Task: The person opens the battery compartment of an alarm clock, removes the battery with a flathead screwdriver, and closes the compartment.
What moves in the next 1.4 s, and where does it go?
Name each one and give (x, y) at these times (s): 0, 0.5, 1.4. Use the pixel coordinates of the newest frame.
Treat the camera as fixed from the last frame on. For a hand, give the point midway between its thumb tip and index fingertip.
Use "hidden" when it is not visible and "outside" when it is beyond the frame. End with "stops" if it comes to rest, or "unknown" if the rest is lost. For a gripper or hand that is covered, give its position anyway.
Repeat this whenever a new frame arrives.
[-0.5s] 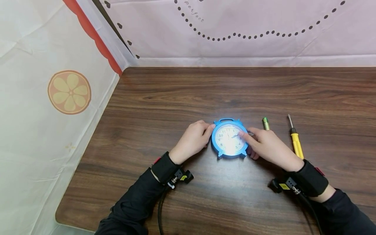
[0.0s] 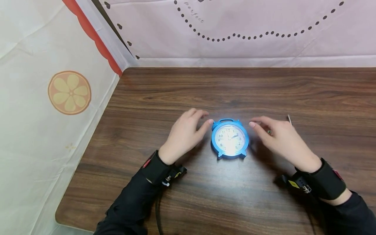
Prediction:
left hand: (203, 118) (201, 109) (203, 112)

